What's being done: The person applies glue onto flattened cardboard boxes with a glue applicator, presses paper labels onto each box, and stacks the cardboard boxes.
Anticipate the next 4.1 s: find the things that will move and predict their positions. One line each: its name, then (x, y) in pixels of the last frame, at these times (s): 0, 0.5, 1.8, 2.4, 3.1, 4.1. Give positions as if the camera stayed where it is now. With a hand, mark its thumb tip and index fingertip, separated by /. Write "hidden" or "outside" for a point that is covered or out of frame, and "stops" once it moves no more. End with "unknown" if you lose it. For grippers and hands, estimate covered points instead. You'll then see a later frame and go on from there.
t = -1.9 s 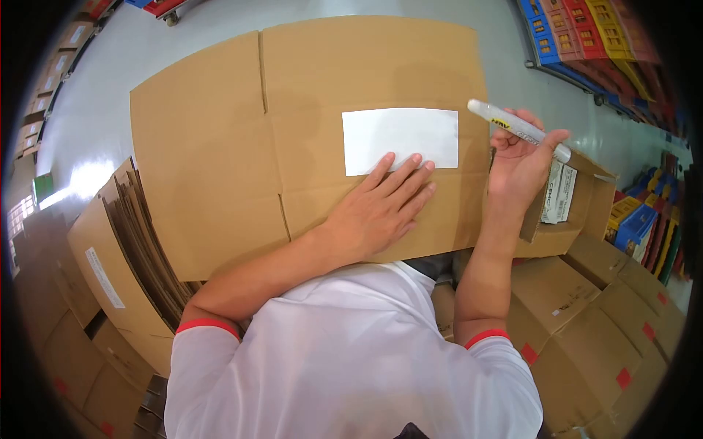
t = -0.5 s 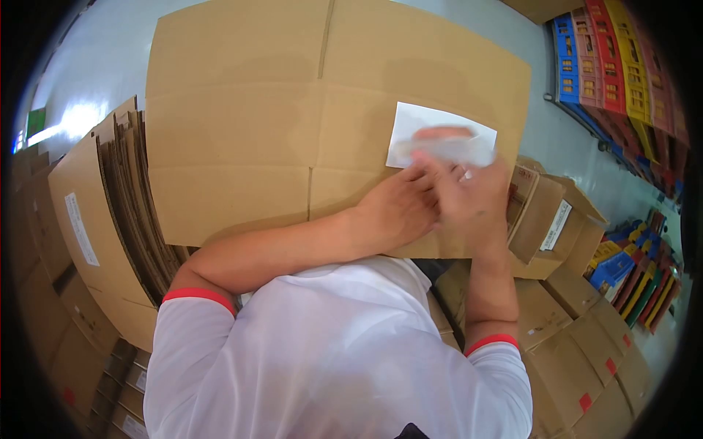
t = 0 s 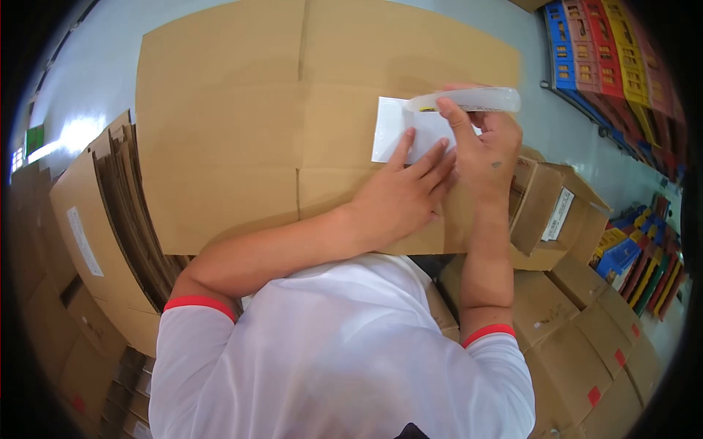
clear glue applicator pen: (464, 101) (546, 147) (429, 159) (528, 186) (569, 200) (554, 171)
white printed paper label: (425, 131) (425, 131) (425, 131) (433, 138) (437, 83) (449, 110)
left hand: (435, 217)/(450, 174) (436, 216)/(464, 173) (395, 132)/(410, 122) (400, 137)/(413, 124) (428, 110)/(423, 72) (363, 80)/(360, 75)
right hand: (442, 101)/(447, 94) (538, 137)/(538, 132) (402, 163)/(410, 153) (513, 178)/(517, 173) (572, 193)/(572, 172) (525, 149)/(523, 154)

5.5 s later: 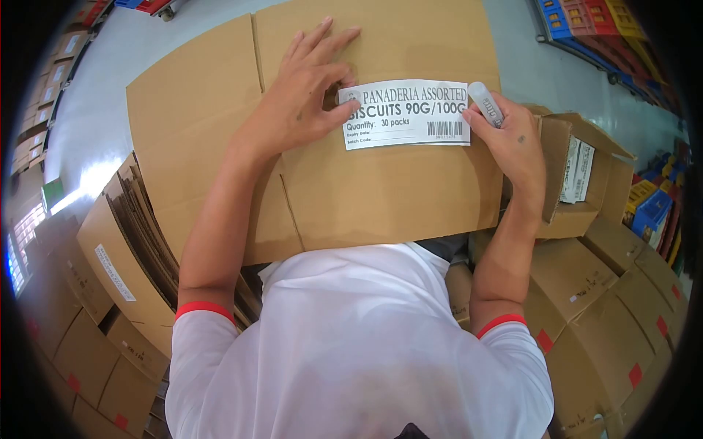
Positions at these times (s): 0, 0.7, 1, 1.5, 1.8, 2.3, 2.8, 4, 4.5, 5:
clear glue applicator pen: (489, 110) (484, 106) (522, 105) (445, 110) (287, 115) (486, 128) (498, 118) (511, 130) (477, 82) (433, 72)
flattened cardboard box: (316, 123) (316, 123) (316, 123) (316, 123) (316, 123) (316, 123) (316, 123) (295, 132) (125, 204) (152, 298)
white printed paper label: (405, 113) (403, 113) (403, 113) (403, 113) (403, 113) (403, 113) (403, 113) (402, 113) (99, 157) (119, 272)
left hand: (349, 99)/(339, 88) (334, 124)/(351, 104) (292, 39)/(286, 5) (281, 21)/(266, 4) (273, 21)/(262, 3) (320, 95)/(330, 52) (356, 167)/(355, 100) (124, 175)/(124, 166) (96, 335)/(96, 328) (186, 370)/(195, 369)
right hand: (469, 111)/(475, 105) (465, 110)/(469, 100) (505, 98)/(504, 96) (446, 113)/(452, 95) (297, 137)/(301, 113) (480, 110)/(490, 97) (502, 103)/(510, 89) (523, 121)/(521, 103) (493, 62)/(467, 29) (441, 46)/(417, 30)

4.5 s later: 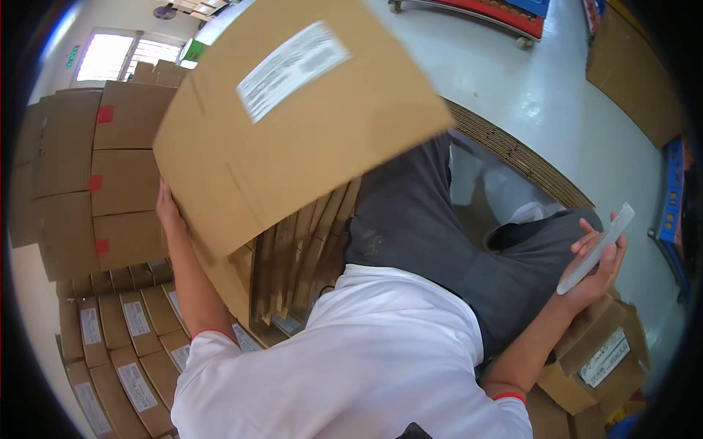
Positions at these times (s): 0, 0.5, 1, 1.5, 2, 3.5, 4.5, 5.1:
clear glue applicator pen: (596, 250) (577, 226) (583, 230) (600, 244) (657, 219) (617, 158) (645, 290) (657, 343)
flattened cardboard box: (280, 121) (223, 200) (294, 147) (294, 147) (294, 147) (294, 147) hidden hidden
white printed paper label: (291, 69) (216, 158) (226, 153) (226, 153) (226, 153) (226, 153) hidden hidden
flattened cardboard box: hidden hidden hidden (559, 157) (560, 148) (520, 133) hidden hidden
bundle of flattened cardboard sheets: (511, 148) (511, 148) (511, 148) (533, 114) (535, 112) (513, 121) hidden hidden
left hand: (164, 179)/(166, 174) (197, 270)/(203, 276) (479, 151)/(511, 101) (536, 134)/(544, 105) (540, 135)/(544, 108) (545, 149)/(561, 114) outside (306, 39)/(332, 6)
right hand: (612, 244)/(612, 212) (592, 214)/(585, 190) (602, 220)/(592, 192) (618, 233)/(599, 204) (664, 219)/(663, 210) (615, 150)/(615, 146) (649, 284)/(654, 271) unknown

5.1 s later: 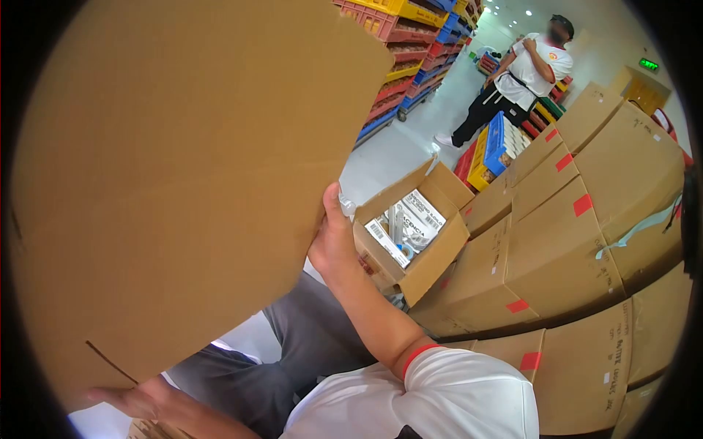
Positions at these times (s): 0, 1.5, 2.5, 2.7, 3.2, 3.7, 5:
clear glue applicator pen: (346, 205) (345, 196) (326, 231) (387, 209) (410, 201) (391, 229) (399, 222)
flattened cardboard box: (181, 192) (198, 281) (245, 302) (251, 294) (255, 299) (253, 318) (247, 342)
white printed paper label: hidden hidden hidden hidden (375, 232) (382, 243) (354, 233)
left hand: (95, 390)/(81, 361) (151, 397)/(150, 393) (192, 332)/(169, 297) (155, 296)/(137, 273) (137, 277)/(135, 298) (140, 284)/(137, 293) (225, 279)/(195, 241)
right hand: (338, 184)/(312, 169) (330, 188)/(327, 182) (312, 239)/(313, 213) (371, 209)/(375, 195) (394, 207)/(402, 204) (382, 237)/(394, 229) (381, 224)/(377, 216)

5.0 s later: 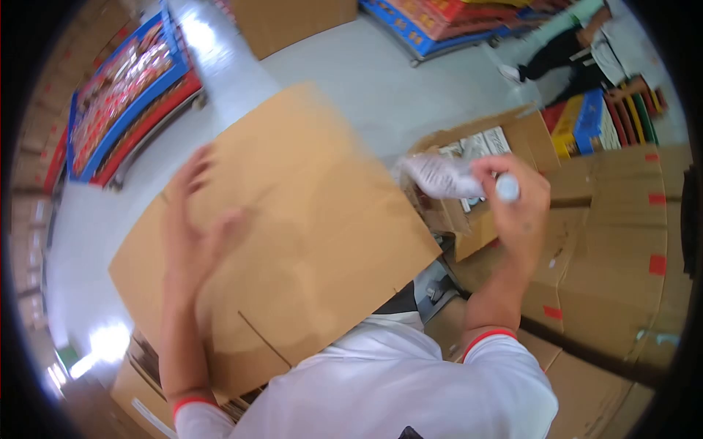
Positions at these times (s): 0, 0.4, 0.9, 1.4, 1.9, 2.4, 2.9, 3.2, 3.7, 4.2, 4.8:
clear glue applicator pen: (506, 188) (325, 238) (319, 246) (320, 242) (329, 228) (335, 229) (338, 220) (332, 237) (336, 230) (331, 230) (346, 229)
white printed paper label: (442, 176) (318, 231) (321, 225) (316, 227) (326, 233) (331, 238) (336, 239) (322, 229) (330, 232) (334, 215) (329, 228)
left hand: (240, 207)/(204, 148) (301, 209)/(313, 212) (297, 201)/(311, 210) (297, 203)/(310, 213) (306, 211)/(317, 217) (309, 215)/(320, 216) (313, 217)/(322, 217) (304, 209)/(315, 212) (308, 213)/(302, 217) (311, 213)/(296, 212) (308, 215)/(302, 209)
right hand: (482, 179)/(482, 166) (331, 222)/(289, 191) (309, 228)/(286, 196) (315, 223)/(287, 196) (331, 227)/(297, 198) (336, 228)/(303, 204) (321, 228)/(309, 206) (325, 226)/(295, 200) (337, 226)/(308, 195) (336, 230)/(318, 192) (338, 222)/(321, 202)

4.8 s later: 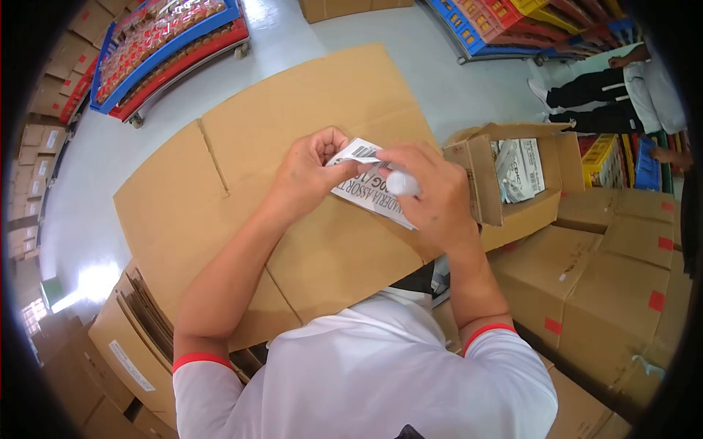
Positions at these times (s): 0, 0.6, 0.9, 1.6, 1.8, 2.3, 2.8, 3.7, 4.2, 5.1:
clear glue applicator pen: (402, 184) (551, 175) (537, 164) (451, 180) (401, 123) (368, 105) (341, 185) (323, 197) (305, 134) (427, 108)
white printed paper label: (379, 183) (518, 180) (512, 170) (344, 179) (348, 169) (335, 174) (345, 170) stops
left hand: (363, 164)/(356, 158) (367, 159)/(361, 171) (369, 162)/(369, 151) (295, 211)/(317, 189) (307, 216)/(322, 187) (377, 265)/(372, 210) (384, 262)/(378, 213) (369, 265)/(363, 232) (384, 235)/(372, 197) (381, 232)/(378, 180)
right hand: (393, 177)/(385, 151) (534, 167)/(536, 165) (524, 155)/(525, 157) (475, 174)/(437, 141) (470, 90)/(399, 92) (368, 103)/(359, 95) (324, 199)/(318, 182) (308, 219)/(306, 204) (287, 154)/(291, 141) (407, 114)/(414, 106)

